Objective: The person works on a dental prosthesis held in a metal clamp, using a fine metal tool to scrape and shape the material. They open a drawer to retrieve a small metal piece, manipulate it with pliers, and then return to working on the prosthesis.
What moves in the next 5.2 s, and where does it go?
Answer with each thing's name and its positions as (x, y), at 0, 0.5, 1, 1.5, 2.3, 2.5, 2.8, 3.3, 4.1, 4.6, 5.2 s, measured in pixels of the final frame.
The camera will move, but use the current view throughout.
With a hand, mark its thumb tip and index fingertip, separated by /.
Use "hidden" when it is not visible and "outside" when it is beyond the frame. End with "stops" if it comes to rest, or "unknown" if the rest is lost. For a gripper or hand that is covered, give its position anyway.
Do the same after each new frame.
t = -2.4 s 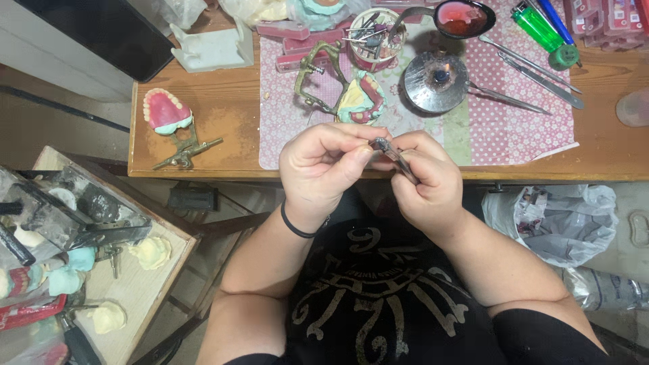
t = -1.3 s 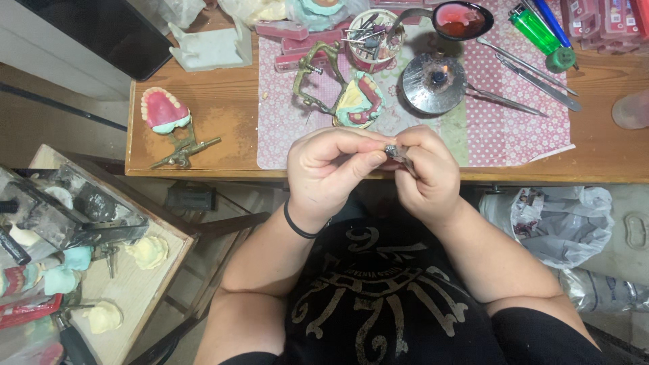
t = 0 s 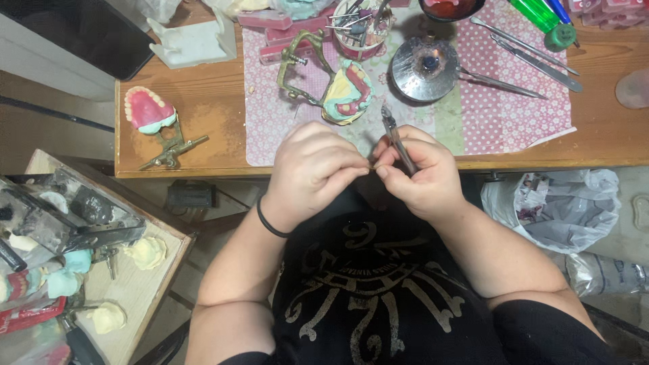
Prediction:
metal pliers: (398, 142) (392, 127) (403, 123) (402, 121) (403, 123) (403, 122) (408, 124) (393, 136) (385, 131) (388, 122) (388, 147)
small piece of metal wire: (371, 167) hidden hidden hidden hidden hidden (370, 105) (372, 111) (362, 107) (370, 97) (375, 129)
left hand: (369, 169)/(366, 164) (370, 149)/(358, 149) (355, 106)/(344, 108) (352, 100)/(346, 105) (352, 100)/(345, 102) (352, 99)/(344, 103) (359, 107)/(352, 112) (367, 115)/(358, 121) (356, 111)/(355, 109) (364, 104)/(373, 85) (372, 128)/(375, 111)
right hand: (374, 166)/(380, 166) (374, 150)/(378, 151) (381, 142)/(379, 141) (382, 143)/(379, 140) (381, 143)/(378, 140) (381, 143)/(380, 139) (402, 161)/(380, 146) (396, 173)/(360, 141) (391, 158)/(365, 145) (395, 144)/(373, 144) (381, 170)/(371, 185)

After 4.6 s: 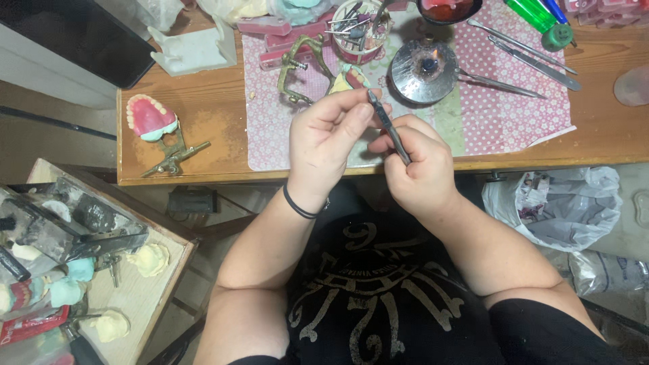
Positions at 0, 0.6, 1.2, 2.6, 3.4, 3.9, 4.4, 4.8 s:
metal pliers: (388, 127) (389, 150) (384, 134) (424, 135) (393, 146) (392, 146) (394, 148) (399, 149)
small piece of metal wire: (370, 102) (376, 134) (366, 114) (402, 124) (374, 133) (377, 136) (380, 140) (383, 139)
left hand: (364, 110)/(372, 91) (373, 133)/(375, 116) (362, 113)/(363, 118) (393, 131)/(395, 124) (370, 137)/(371, 147) (371, 138)/(370, 148) (376, 142)/(375, 152) (371, 135)/(382, 147)
right hand: (396, 148)/(374, 149) (382, 175)/(373, 190) (390, 153)/(372, 164) (401, 125)/(405, 132) (391, 151)/(375, 153) (392, 149)/(374, 154) (394, 147)/(381, 158) (401, 147)/(384, 163)

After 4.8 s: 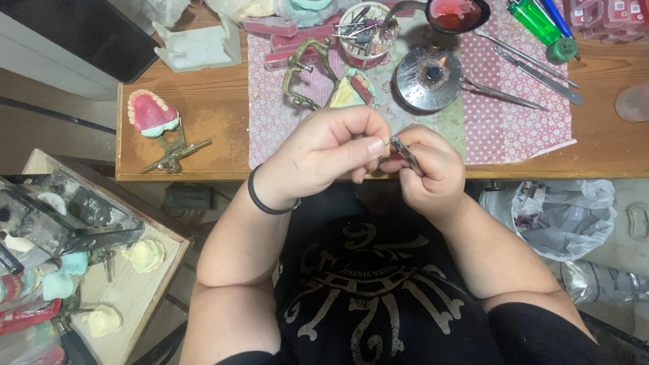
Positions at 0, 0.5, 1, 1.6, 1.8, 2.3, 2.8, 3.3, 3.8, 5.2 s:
metal pliers: (406, 155) (407, 151) (402, 158) (404, 173) (409, 176) (559, 83) (573, 55) (568, 71) stops
small piece of metal wire: (388, 143) (391, 141) (386, 141) (390, 158) (395, 161) (377, 115) hidden hidden hidden hidden
slim metal wax spatula: (504, 96) (504, 96) (504, 96) (504, 96) (504, 96) (504, 96) (504, 96) (517, 83) (516, 81) (501, 83)
dental model with pink wax in a brass clamp: (337, 85) (337, 85) (337, 85) (337, 85) (337, 85) (337, 85) (337, 85) (339, 94) (343, 96) (346, 98)
left hand: (377, 139)/(387, 152) (389, 144)/(386, 136) (378, 137)/(383, 143) (380, 148)/(391, 157) (388, 150)/(396, 159) (370, 110)/(364, 116) (324, 39)/(319, 49) (321, 48)/(319, 53) (324, 63)/(322, 67) (300, 52)/(303, 57)
right hand: (405, 151)/(387, 167) (414, 145)/(398, 160) (405, 160)/(386, 174) (394, 199)/(408, 215) (399, 207)/(417, 218) (532, 125)/(515, 119) (546, 85)/(549, 82) (499, 103)/(509, 70) (526, 75)/(497, 67) (516, 81)/(495, 75)

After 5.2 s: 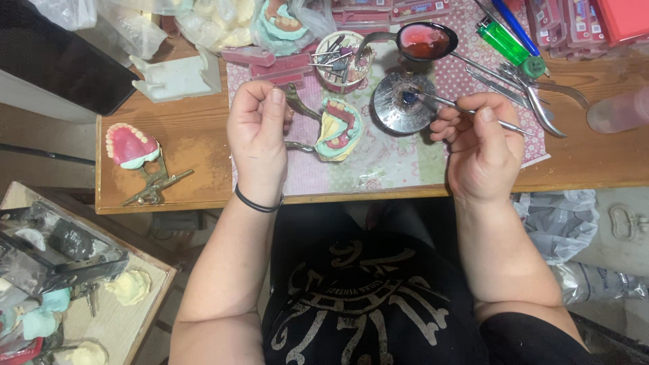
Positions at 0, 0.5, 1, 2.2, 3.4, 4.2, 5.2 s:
slim metal wax spatula: (472, 112) (473, 114) (471, 114) (402, 168) (447, 136) (435, 144) (378, 183)
right hand: (485, 110)/(466, 103) (483, 110)/(465, 104) (483, 110)/(466, 103) (414, 173)/(397, 160) (461, 137)/(444, 128) (448, 134)/(418, 131) (381, 186)/(369, 175)

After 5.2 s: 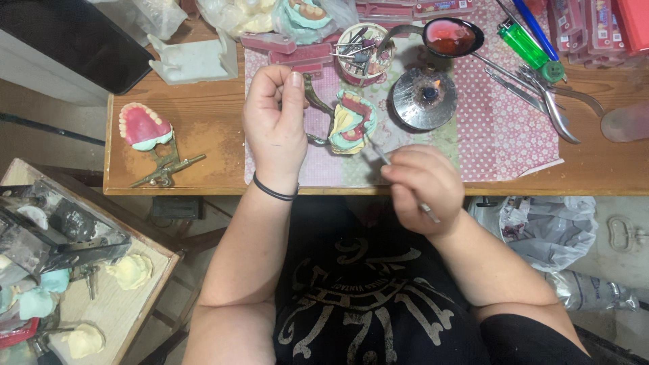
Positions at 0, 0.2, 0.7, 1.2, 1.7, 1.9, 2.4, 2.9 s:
slim metal wax spatula: (401, 177) (499, 114) (514, 104) (402, 171) (394, 181) (394, 180) (397, 177) (542, 88)
left hand: (294, 77)/(297, 87) (294, 76)/(297, 89) (302, 65)/(304, 79) (302, 64)/(303, 80) (299, 62)/(301, 80) stops
right hand: (402, 181)/(390, 169) (492, 108)/(475, 99) (521, 97)/(498, 93) (401, 183)/(391, 166) (391, 188)/(381, 170) (390, 187)/(380, 171) (394, 187)/(383, 170) (548, 91)/(533, 79)

